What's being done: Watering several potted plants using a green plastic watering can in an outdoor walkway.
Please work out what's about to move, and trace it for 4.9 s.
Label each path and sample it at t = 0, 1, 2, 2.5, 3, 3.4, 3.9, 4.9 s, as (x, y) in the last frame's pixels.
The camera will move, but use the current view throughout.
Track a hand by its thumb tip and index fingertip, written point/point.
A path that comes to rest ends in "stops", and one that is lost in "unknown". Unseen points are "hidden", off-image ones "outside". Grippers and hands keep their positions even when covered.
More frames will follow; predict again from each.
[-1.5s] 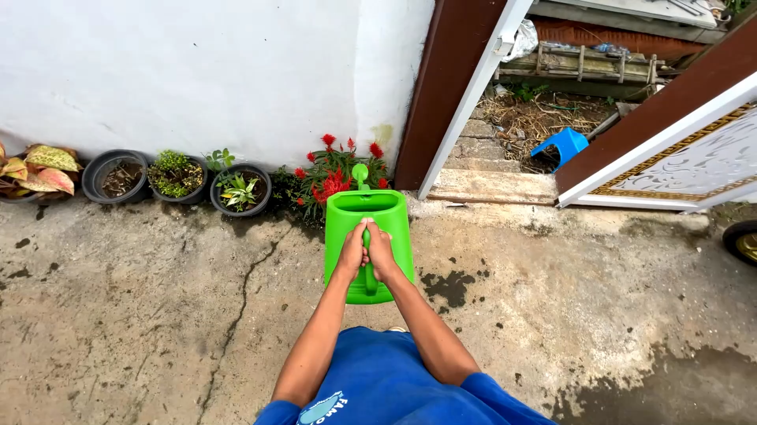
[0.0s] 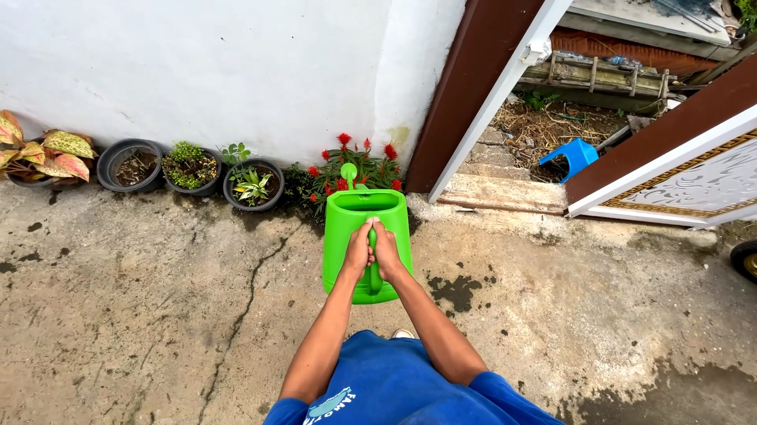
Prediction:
green plastic watering can: (367, 240) (373, 241) (376, 238) (390, 235) (371, 236) (390, 235) (371, 234) (373, 235)
left hand: (368, 219)/(373, 237) (370, 220)/(377, 236) (370, 217)/(369, 238) (381, 213)/(380, 236) (368, 219)/(367, 237) (391, 222)/(400, 229) (368, 217)/(369, 235) (368, 211)/(362, 238)
right hand: (376, 217)/(367, 238) (379, 219)/(370, 239) (383, 214)/(374, 239) (394, 215)/(386, 238) (373, 217)/(373, 237) (398, 213)/(381, 228) (378, 212)/(369, 233) (377, 213)/(372, 237)

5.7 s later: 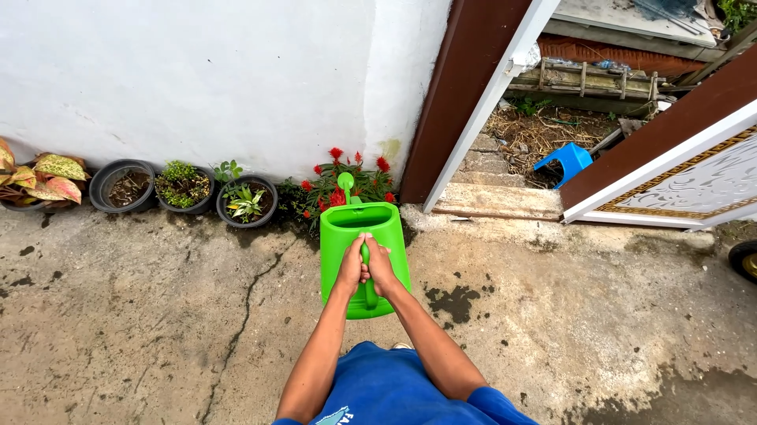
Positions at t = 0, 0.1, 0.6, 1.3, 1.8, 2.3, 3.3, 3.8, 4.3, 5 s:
green plastic watering can: (363, 254) (364, 255) (379, 259) (370, 255) (377, 252) (343, 268) (121, 411) (99, 331) (136, 246) (164, 229)
left hand: (359, 234)/(364, 256) (360, 234)/(362, 257) (375, 236)/(375, 258) (368, 236)/(369, 258) (373, 233)/(376, 253) (331, 256)/(348, 267) (107, 401)/(141, 405) (83, 320)/(112, 333) (128, 232)/(142, 255) (164, 211)/(169, 231)
right hand: (369, 233)/(363, 257) (370, 233)/(363, 257) (384, 235)/(375, 256) (377, 234)/(370, 257) (382, 232)/(375, 256) (339, 250)/(341, 275) (108, 393)/(126, 414) (81, 313)/(98, 335) (130, 227)/(134, 253) (160, 207)/(150, 230)

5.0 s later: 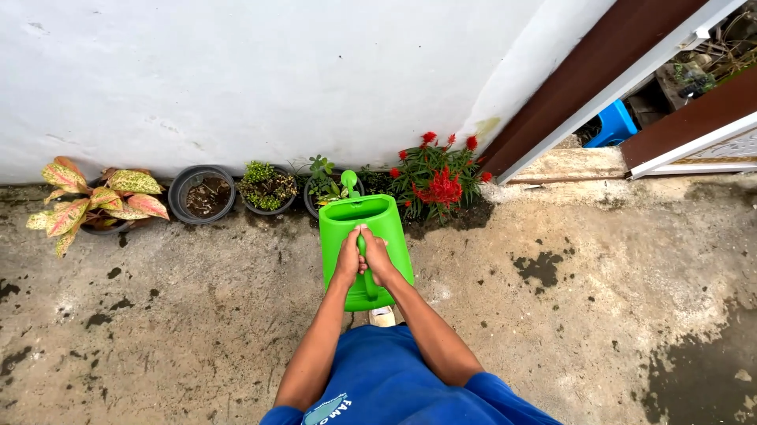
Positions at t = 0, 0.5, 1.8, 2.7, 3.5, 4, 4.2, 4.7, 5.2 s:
green plastic watering can: (364, 246) (336, 242) (348, 236) (341, 237) (353, 237) (334, 243) (335, 241) (346, 237) (355, 237)
left hand: (354, 226)/(359, 245) (332, 222)/(336, 243) (341, 218)/(348, 238) (338, 219)/(343, 240) (348, 219)/(355, 238) (328, 225)/(338, 241) (331, 224)/(340, 242) (338, 222)/(346, 241) (347, 221)/(355, 239)
right hand: (363, 225)/(358, 249) (340, 221)/(335, 245) (351, 216)/(344, 238) (347, 217)/(340, 241) (356, 217)/(349, 238) (337, 222)/(332, 246) (341, 221)/(335, 246) (348, 219)/(347, 243) (357, 218)/(354, 241)

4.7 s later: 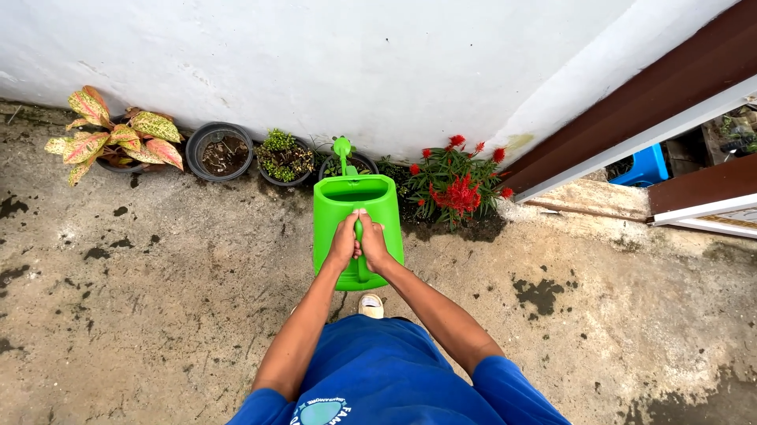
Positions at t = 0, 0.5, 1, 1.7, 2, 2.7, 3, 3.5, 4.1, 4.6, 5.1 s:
green plastic watering can: (357, 227) (367, 229) (360, 223) (364, 224) (362, 234) (374, 240) (373, 238) (367, 232) (319, 231) (241, 214) (232, 199)
left hand: (352, 210)/(356, 231) (362, 211)/(365, 231) (353, 207)/(358, 227) (359, 209)/(361, 231) (357, 216)/(361, 237) (368, 224)/(371, 243) (368, 220)/(370, 241) (361, 216)/(367, 234) (310, 214)/(318, 233) (238, 195)/(242, 217) (225, 181)/(237, 200)
right hand: (363, 210)/(357, 233) (372, 210)/(364, 233) (365, 204)/(358, 228) (369, 208)/(362, 231) (369, 215)/(361, 239) (380, 223)/(371, 245) (378, 220)/(370, 244) (371, 214)/(364, 237) (317, 211)/(315, 236) (245, 193)/(236, 217) (233, 178)/(223, 202)

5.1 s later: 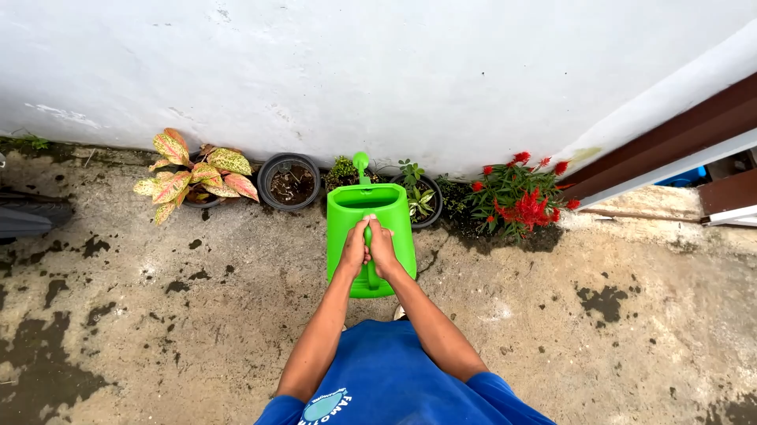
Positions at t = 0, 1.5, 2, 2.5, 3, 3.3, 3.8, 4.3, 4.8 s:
green plastic watering can: (370, 234) (371, 233) (355, 240) (369, 242) (355, 243) (374, 238) (361, 241) (379, 237) (362, 242)
left hand: (364, 217)/(370, 234) (366, 215)/(375, 231) (351, 223)/(352, 244) (363, 225)/(363, 246) (353, 226)/(356, 246) (368, 221)/(369, 242) (360, 223)/(361, 245) (373, 219)/(374, 239) (362, 221)/(364, 242)

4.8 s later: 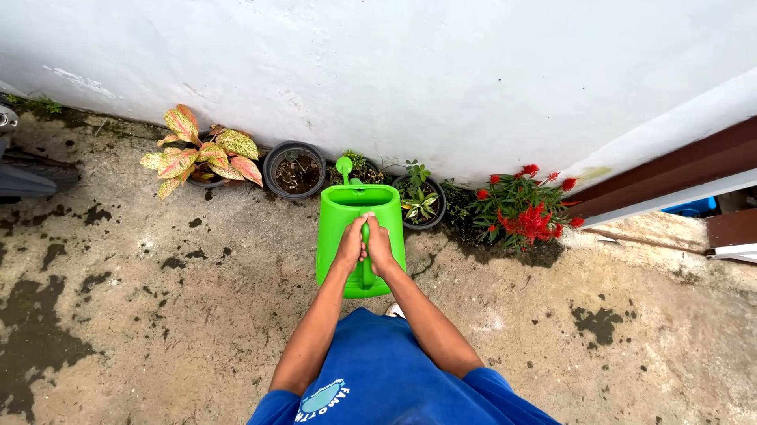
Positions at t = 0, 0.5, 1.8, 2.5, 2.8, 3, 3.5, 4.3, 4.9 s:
green plastic watering can: (360, 235) (374, 229) (375, 240) (399, 249) (415, 247) (421, 252) (385, 260) (254, 285) (249, 254)
left hand: (362, 213)/(362, 235) (371, 210)/(375, 229) (381, 221)/(390, 237) (408, 231)/(415, 248) (422, 231)/(430, 245) (424, 237)/(436, 250) (383, 244)/(394, 254) (264, 272)/(272, 286) (258, 246)/(264, 253)
right hand: (372, 212)/(361, 235) (381, 209)/(369, 232) (390, 219)/(379, 242) (410, 230)/(402, 252) (423, 230)/(413, 251) (424, 234)/(416, 253) (386, 240)/(382, 263) (248, 274)/(251, 292) (245, 244)/(246, 257)

